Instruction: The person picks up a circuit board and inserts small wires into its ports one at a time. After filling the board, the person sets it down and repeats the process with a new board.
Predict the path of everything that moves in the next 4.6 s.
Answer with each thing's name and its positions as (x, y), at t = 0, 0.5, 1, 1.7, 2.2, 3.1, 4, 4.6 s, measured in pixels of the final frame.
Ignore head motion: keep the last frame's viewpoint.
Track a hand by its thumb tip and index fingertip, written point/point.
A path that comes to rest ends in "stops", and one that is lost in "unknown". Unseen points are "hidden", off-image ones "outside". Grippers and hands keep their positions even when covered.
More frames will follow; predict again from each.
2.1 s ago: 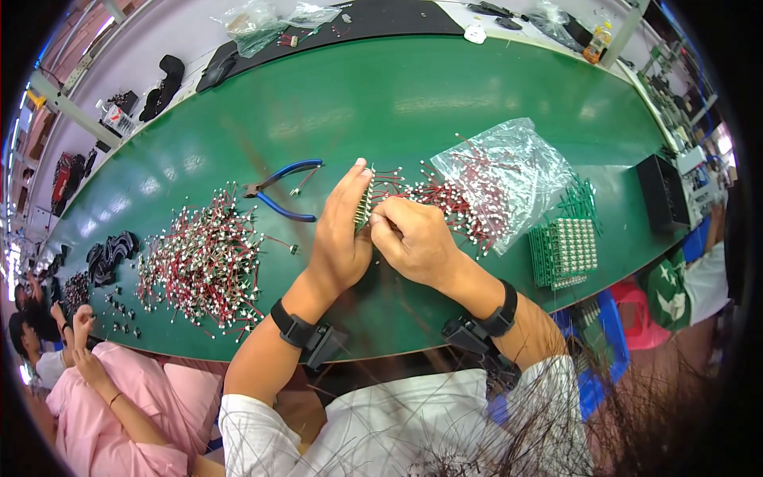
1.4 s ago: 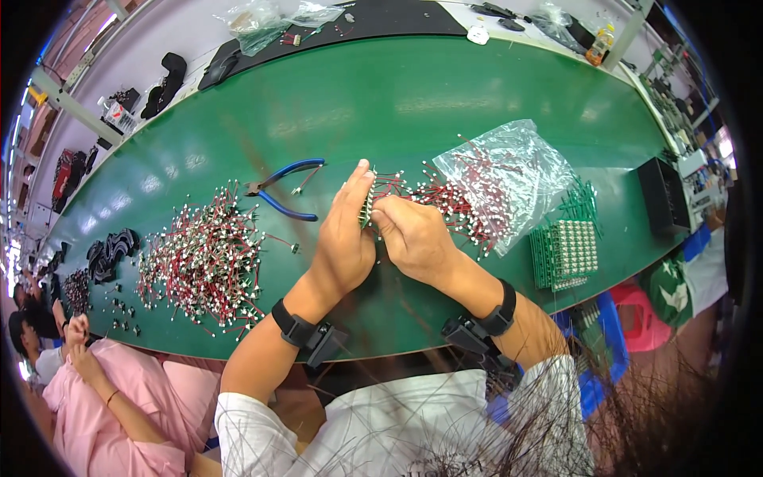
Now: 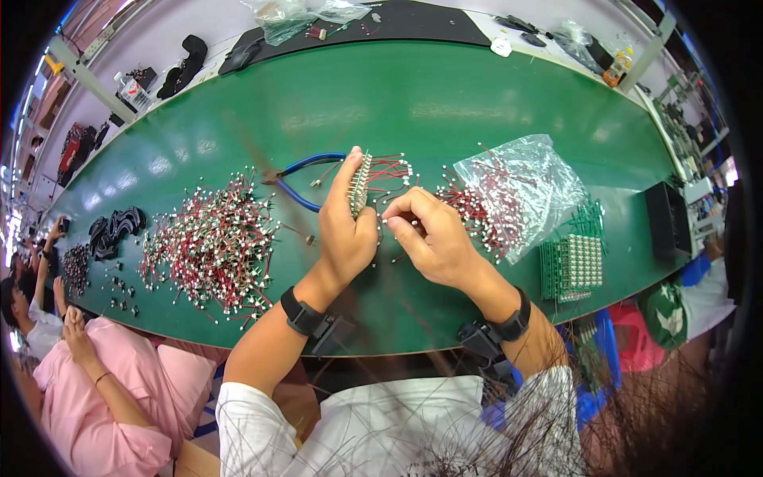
green circuit board panel with white ports: (360, 185) (374, 194) (379, 196) (382, 197) (386, 197) (388, 201) (356, 188) (376, 198)
small bunch of red wires with white connectors: (399, 219) (397, 218) (405, 224) hidden hidden hidden (401, 205) (415, 194)
left hand: (357, 202)/(355, 152) (374, 211)/(373, 161) (378, 211)/(379, 164) (380, 210)/(382, 163) (387, 211)/(388, 165) (389, 213)/(393, 174) (361, 206)/(344, 141) (379, 214)/(385, 172)
right hand: (392, 222)/(389, 216) (400, 215)/(396, 213) (394, 220)/(392, 215) (396, 218)/(399, 217) (399, 218)/(400, 219) (397, 221)/(399, 222) (418, 199)/(400, 188) (422, 189)/(410, 171)

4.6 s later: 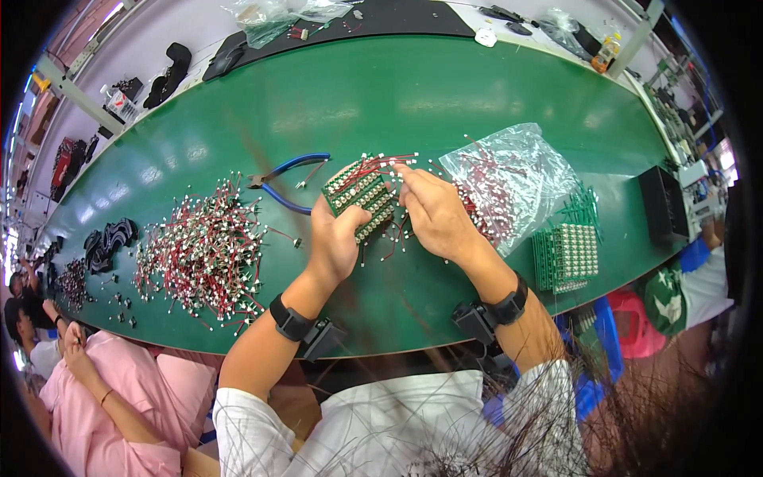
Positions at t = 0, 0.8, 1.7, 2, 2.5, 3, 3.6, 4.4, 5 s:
green circuit board panel with white ports: (360, 197) (372, 200) (375, 204) (374, 204) (338, 185) (325, 180) (323, 179) (328, 181) (333, 183)
small bunch of red wires with white connectors: hidden hidden hidden hidden hidden hidden (398, 199) (411, 166) (415, 175)
left hand: (364, 213)/(368, 170) (376, 220)/(379, 171) (371, 230)/(382, 176) (369, 228)/(382, 176) (344, 197)/(341, 157) (329, 191)/(318, 156) (330, 189)/(321, 155) (333, 192)/(323, 156) (338, 194)/(330, 157)
right hand: (406, 185)/(393, 167) (401, 188)/(405, 182) (400, 195)/(403, 189) (402, 192)/(403, 185) (410, 194)/(389, 174) (428, 226)/(376, 207) (399, 218)/(395, 213) (422, 169)/(416, 164) (404, 178)/(403, 177)

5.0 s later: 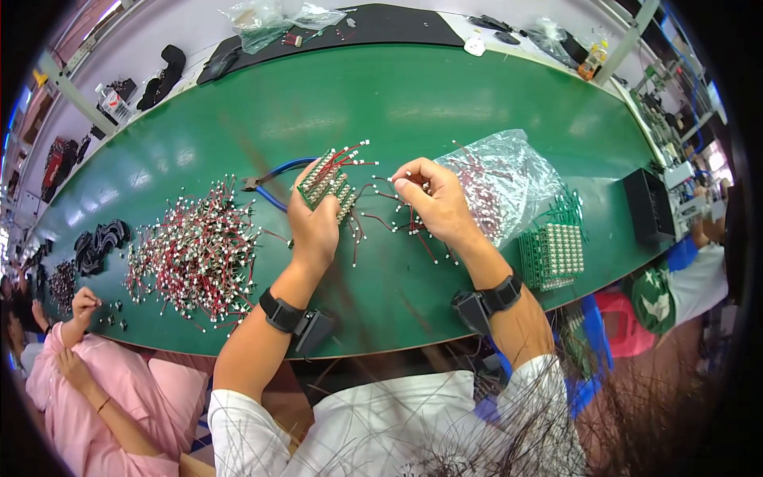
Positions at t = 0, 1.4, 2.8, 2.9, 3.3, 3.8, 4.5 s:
green circuit board panel with white ports: (327, 186) (358, 203) (359, 202) (359, 202) (359, 202) (363, 205) (343, 193)
small bunch of red wires with white connectors: (407, 179) (391, 190) (394, 191) (393, 191) (394, 191) (399, 201) (395, 195)
left hand: (331, 197)/(324, 161) (362, 219)/(362, 177) (363, 222)/(361, 177) (363, 223)/(362, 177) (362, 224)/(360, 177) (358, 228)/(364, 176) (350, 211)/(338, 167)
right hand: (396, 182)/(395, 181) (383, 195)/(389, 192) (385, 195)/(384, 191) (384, 195)/(384, 190) (382, 197)/(389, 196) (387, 195)/(388, 189) (387, 195)/(390, 184)

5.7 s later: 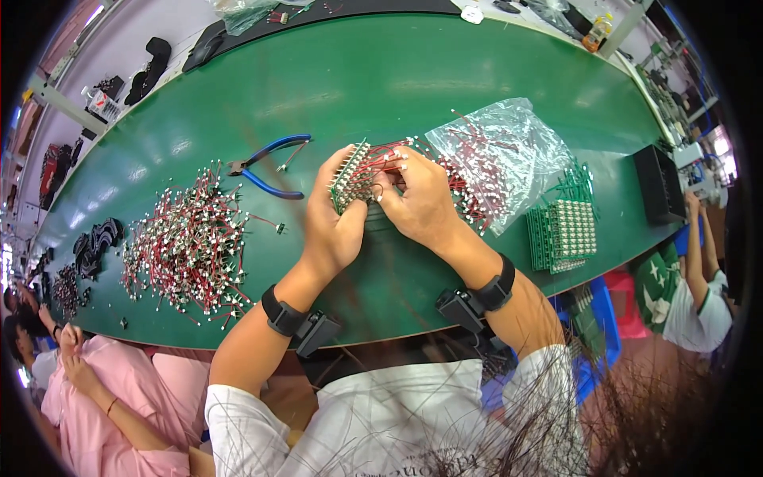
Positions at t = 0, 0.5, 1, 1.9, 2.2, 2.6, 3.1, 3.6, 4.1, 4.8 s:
green circuit board panel with white ports: (352, 178) (354, 180) (358, 180) (320, 165) (339, 170) (351, 178) (357, 178) stops
small bunch of red wires with white connectors: (384, 184) (386, 187) (388, 188) (369, 176) (375, 176) hidden hidden hidden hidden hidden
left hand: (356, 200)/(352, 150) (360, 202)/(357, 151) (352, 206)/(359, 153) (327, 178)/(312, 137) (345, 190)/(334, 142) (356, 201)/(351, 150) (354, 203)/(353, 150) unknown
right hand: (377, 175)/(378, 167) (375, 175)/(383, 170) (376, 172)/(383, 169) (374, 180)/(358, 160) (372, 178)/(369, 170) (375, 181)/(375, 175) (372, 179)/(374, 177) (376, 182)/(375, 172) (372, 180)/(380, 178) (372, 179)/(378, 177)

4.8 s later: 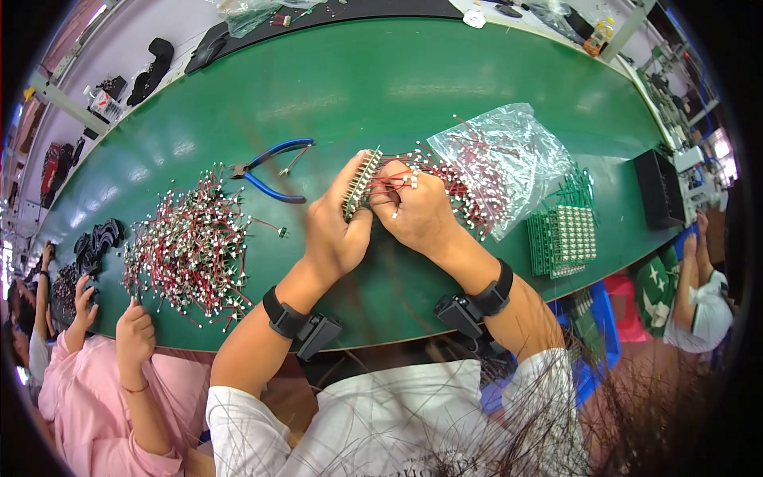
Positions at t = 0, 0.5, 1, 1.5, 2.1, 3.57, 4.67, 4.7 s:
green circuit board panel with white ports: (361, 185) (362, 184) (323, 166) (312, 160) (310, 157) (306, 158) (330, 169) (329, 170)
small bunch of red wires with white connectors: hidden hidden hidden hidden (365, 218) (386, 175) (386, 187) (385, 188)
left hand: (359, 206)/(360, 153) (358, 208)/(362, 154) (328, 184)/(320, 139) (318, 175)/(304, 133) (316, 171)/(299, 130) (311, 171)/(295, 134) (335, 186)/(322, 144) (335, 186)/(322, 144)
right hand: (375, 184)/(381, 183) (379, 180)/(381, 179) (396, 177)/(383, 163) (376, 203)/(345, 186) (377, 214)/(366, 208) (379, 172)/(369, 181) (362, 200)/(362, 199) (362, 200)/(362, 199)

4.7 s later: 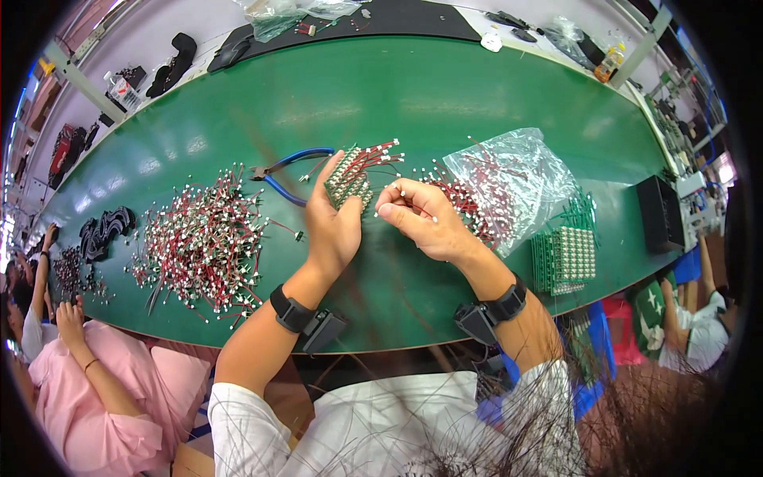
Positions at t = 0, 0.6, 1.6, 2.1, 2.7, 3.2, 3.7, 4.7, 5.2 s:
green circuit board panel with white ports: (348, 180) (361, 189) (372, 193) (372, 193) (376, 194) (381, 195) (343, 175) (349, 178) (353, 182)
small bunch of red wires with white connectors: (402, 200) (402, 201) (406, 212) (407, 212) (408, 212) (413, 216) (403, 196) (388, 221) (390, 211)
left hand: (353, 196)/(343, 154) (366, 206)/(360, 163) (378, 211)/(374, 165) (376, 211)/(375, 166) (373, 216)/(375, 165) (372, 219)/(380, 164) (347, 190)/(340, 154) (350, 192)/(345, 152) (357, 197)/(352, 156)
right hand: (379, 210)/(379, 210) (384, 196)/(386, 189) (388, 202)/(388, 193) (391, 203)/(389, 193) (388, 202)/(391, 193) (393, 205)/(391, 196) (394, 196)/(396, 187) (377, 224)/(379, 219) (377, 211)/(376, 203)

